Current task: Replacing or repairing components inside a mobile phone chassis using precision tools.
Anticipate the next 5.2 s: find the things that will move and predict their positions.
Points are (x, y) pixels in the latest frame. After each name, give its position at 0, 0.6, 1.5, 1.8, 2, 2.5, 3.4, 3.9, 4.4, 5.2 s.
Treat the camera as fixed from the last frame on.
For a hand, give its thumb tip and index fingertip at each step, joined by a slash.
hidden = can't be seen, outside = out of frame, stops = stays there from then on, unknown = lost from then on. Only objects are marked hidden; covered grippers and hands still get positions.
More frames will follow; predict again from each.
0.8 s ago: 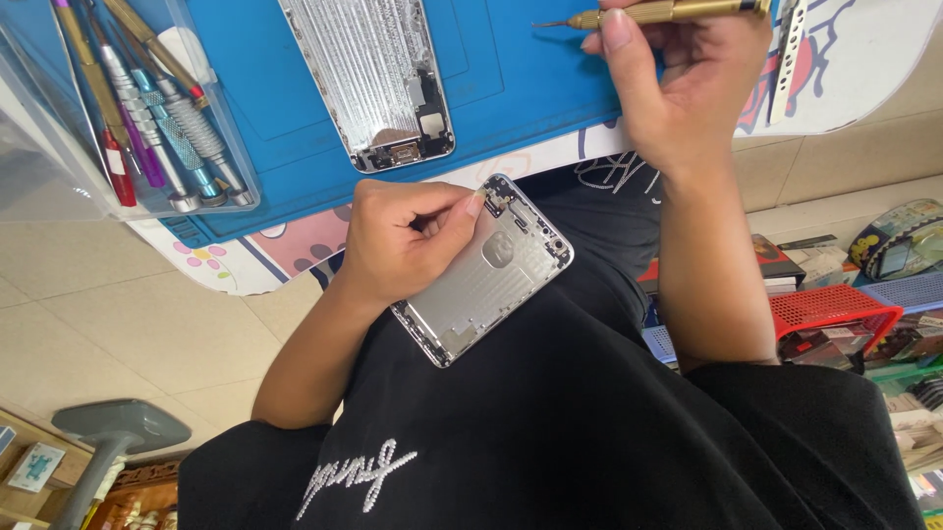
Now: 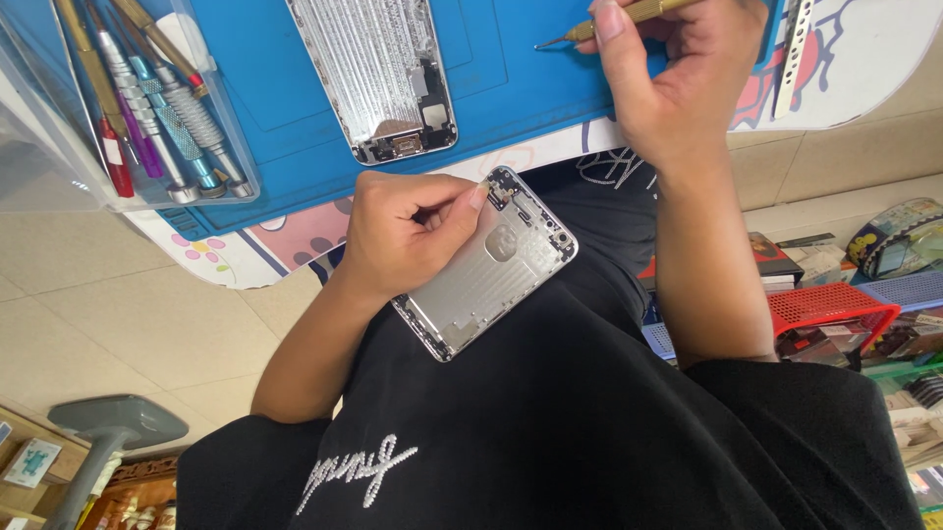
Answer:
silver phone back housing: (485, 265) (485, 265) (487, 263) (503, 303) (522, 341) (541, 403) (487, 374) (467, 350) (479, 353) (499, 387)
gold precision screwdriver: (642, 10) (642, 11) (666, 47) (656, 315) (655, 388) (651, 429) (764, 359) (643, 86) (640, 94) (677, 396)
left hand: (479, 193)/(482, 195) (479, 193)/(482, 195) (481, 191)/(484, 192) (498, 230)/(495, 227) (504, 273)/(498, 270) (521, 357)/(506, 342) (485, 294)/(482, 298) (458, 277)/(459, 280) (475, 280)/(473, 283) (490, 316)/(484, 320)
right hand: (615, 4)/(613, 17) (620, 14)/(611, 17) (625, 41)/(655, 16) (611, 293)/(639, 275) (612, 363)/(644, 359) (611, 406)/(641, 409) (714, 326)/(729, 323) (607, 75)/(638, 61) (602, 79)/(623, 74) (614, 377)/(635, 368)

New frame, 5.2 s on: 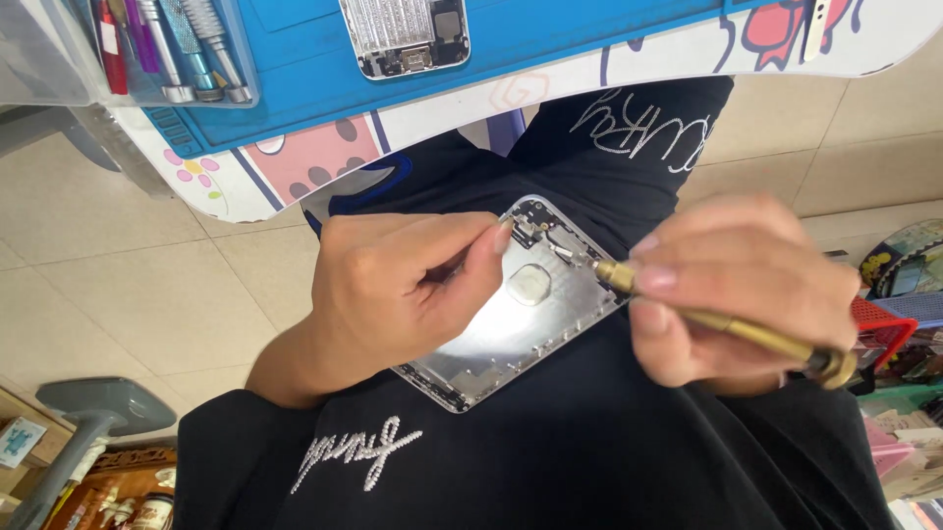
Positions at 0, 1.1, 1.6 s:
silver phone back housing: (507, 303) (516, 325) (516, 322)
gold precision screwdriver: (700, 311) (650, 357) (646, 348)
left hand: (502, 224)/(496, 231) (515, 260)/(503, 258) (510, 259)/(502, 258)
right hand: (631, 299)/(655, 281) (583, 338)/(631, 328) (571, 325)/(614, 320)

